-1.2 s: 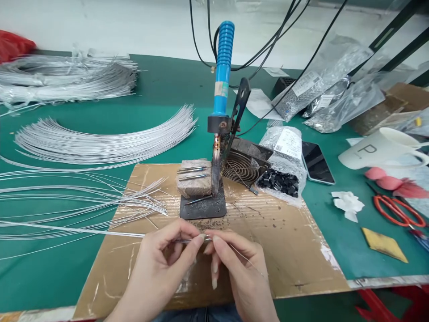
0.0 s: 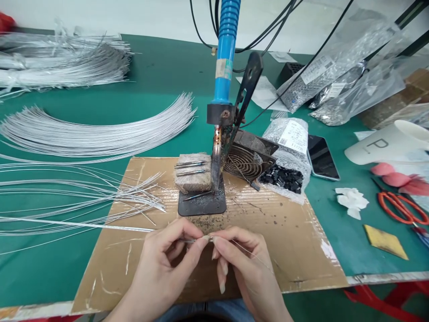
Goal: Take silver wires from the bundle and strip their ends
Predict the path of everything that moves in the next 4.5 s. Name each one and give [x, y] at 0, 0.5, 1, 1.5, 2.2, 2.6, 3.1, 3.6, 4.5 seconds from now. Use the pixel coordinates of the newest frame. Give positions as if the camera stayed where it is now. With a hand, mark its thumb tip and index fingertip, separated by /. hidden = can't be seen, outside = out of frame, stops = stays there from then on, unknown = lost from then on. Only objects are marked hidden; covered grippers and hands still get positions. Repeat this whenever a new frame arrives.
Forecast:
left hand: [203, 237]/[201, 251] [204, 240]/[199, 258] [201, 238]/[201, 250] [201, 236]/[202, 249] [202, 237]/[202, 248] [202, 236]/[201, 247] [199, 234]/[197, 242] [201, 235]/[199, 244] [202, 237]/[202, 249]
right hand: [216, 238]/[211, 246] [215, 242]/[213, 254] [219, 238]/[211, 246] [218, 235]/[211, 244] [218, 234]/[211, 248] [218, 234]/[210, 246] [215, 235]/[207, 235] [214, 237]/[209, 241] [220, 239]/[213, 247]

